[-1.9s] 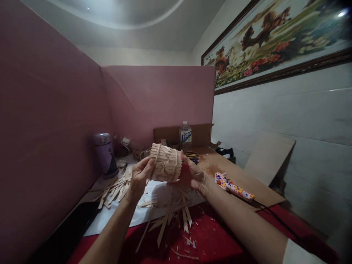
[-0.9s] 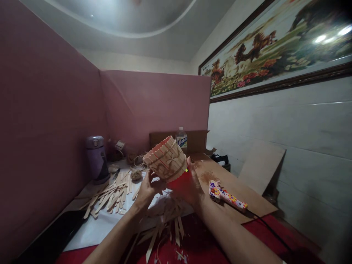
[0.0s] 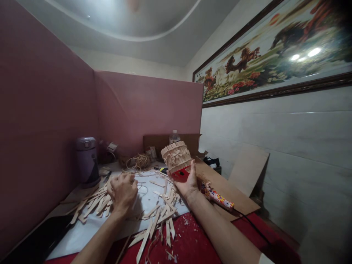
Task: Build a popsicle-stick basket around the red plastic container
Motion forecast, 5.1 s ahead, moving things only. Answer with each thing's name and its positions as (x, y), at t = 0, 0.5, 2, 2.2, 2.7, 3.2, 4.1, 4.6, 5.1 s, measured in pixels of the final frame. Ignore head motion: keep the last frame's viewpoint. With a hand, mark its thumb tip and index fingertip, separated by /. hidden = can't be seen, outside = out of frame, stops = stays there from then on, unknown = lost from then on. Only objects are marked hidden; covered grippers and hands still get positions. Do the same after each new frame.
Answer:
popsicle-stick basket with red container: (177, 160) (176, 161) (164, 164) (163, 165) (162, 165) (161, 167) (162, 166) (165, 162) (153, 164)
left hand: (136, 179)/(136, 178) (137, 174)/(138, 181) (151, 183)/(162, 171) (154, 184)/(166, 174) (155, 184)/(163, 173) (148, 185)/(156, 168) (143, 179)/(142, 166) (151, 173)/(148, 168) (146, 169)/(151, 166)
right hand: (192, 159)/(182, 158) (192, 159)/(181, 159) (182, 164)/(165, 166) (181, 166)/(164, 169) (178, 167)/(163, 169) (178, 166)/(161, 170) (180, 164)/(166, 167) (164, 176)/(182, 158) (154, 187)/(168, 163)

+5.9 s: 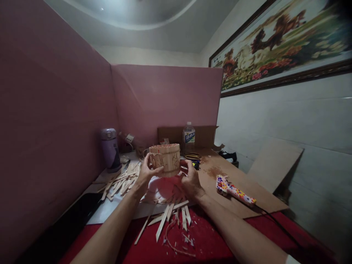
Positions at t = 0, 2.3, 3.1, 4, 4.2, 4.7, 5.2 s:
popsicle-stick basket with red container: (164, 160) (164, 166) (167, 164) (169, 167) (171, 167) (167, 163) (165, 159)
left hand: (163, 166)/(154, 151) (164, 180)/(158, 156) (159, 160)/(158, 158) (159, 159)/(154, 156) (158, 159)/(154, 158) (160, 165)/(158, 161) (157, 166)/(156, 163)
right hand: (179, 175)/(180, 164) (174, 178)/(174, 161) (181, 160)/(178, 160) (191, 155)/(188, 158) (183, 161)/(183, 166) (175, 170)/(176, 174) (172, 176)/(173, 178)

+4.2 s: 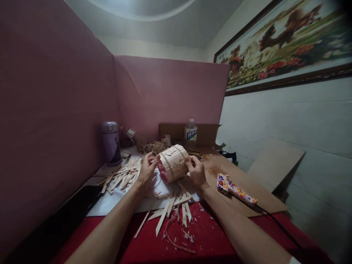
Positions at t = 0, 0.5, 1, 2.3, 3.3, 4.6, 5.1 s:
popsicle-stick basket with red container: (173, 163) (170, 161) (168, 159) (169, 152) stops
short piece of jute twine: (170, 241) (170, 241) (170, 241) (170, 241) (185, 179) (163, 154) (167, 158)
left hand: (159, 154)/(155, 154) (162, 160)/(159, 157) (158, 162)/(157, 159) (141, 152)/(142, 155) (154, 184)/(157, 185) (165, 152)/(161, 150) (148, 156)/(147, 154)
right hand: (185, 157)/(184, 162) (176, 166)/(177, 170) (172, 172)/(173, 174) (194, 156)/(188, 158) (195, 176)/(194, 186) (165, 160)/(164, 164) (179, 165)/(182, 173)

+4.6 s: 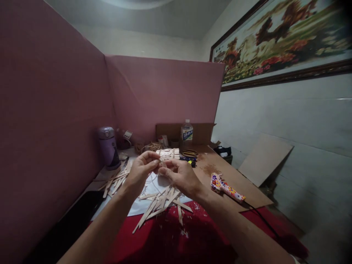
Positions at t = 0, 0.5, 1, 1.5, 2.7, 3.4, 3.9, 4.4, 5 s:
short piece of jute twine: (160, 166) (164, 167) (162, 163) (166, 170) (167, 172) (163, 170) (162, 164) (157, 164) (160, 170)
left hand: (162, 162)/(159, 158) (146, 163)/(145, 161) (149, 157)/(143, 156) (168, 173)/(167, 171) (153, 172)/(153, 176) (170, 161)/(168, 167) (169, 161)/(170, 167) (166, 166)/(164, 179) (164, 173)/(162, 183)
right hand: (162, 168)/(162, 171) (176, 172)/(179, 178) (176, 167)/(177, 174) (167, 164)/(167, 169) (178, 168)/(181, 176) (164, 174)/(171, 181) (162, 169)/(166, 175) (162, 163)/(168, 168) (164, 169)/(163, 171)

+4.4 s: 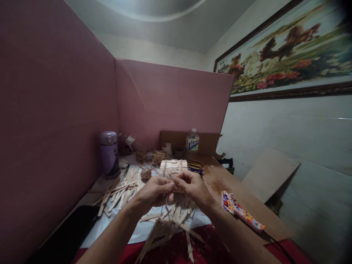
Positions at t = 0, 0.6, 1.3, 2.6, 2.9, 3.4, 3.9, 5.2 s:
popsicle-stick basket with red container: (174, 168) (174, 168) (174, 168) (174, 168) (174, 168) (175, 175) (171, 177) (181, 179)
short piece of jute twine: (171, 183) (173, 191) (177, 178) (174, 176) (173, 177) (170, 181) (164, 183) (173, 180)
left hand: (177, 183)/(173, 198) (174, 190)/(172, 204) (166, 175)/(163, 188) (162, 175)/(162, 178) (160, 174)/(160, 177) (159, 178)/(158, 183) (154, 174)/(154, 178) (162, 175)/(162, 176)
right hand: (172, 178)/(177, 184) (174, 186)/(171, 187) (194, 171)/(193, 177) (185, 175)/(185, 174) (185, 176)/(186, 178) (181, 180)/(181, 181) (176, 191)/(176, 192) (183, 181)/(181, 170)

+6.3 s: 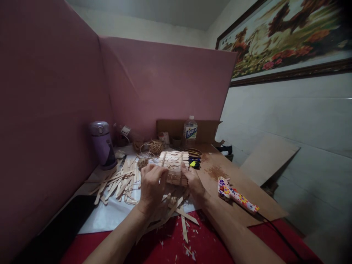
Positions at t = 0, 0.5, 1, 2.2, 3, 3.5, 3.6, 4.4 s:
left hand: (167, 171)/(169, 175) (169, 170)/(170, 175) (173, 172)/(173, 168) (172, 171)/(173, 168) (162, 171)/(166, 171) (156, 169)/(159, 170) (154, 169)/(158, 169) (155, 169)/(158, 165)

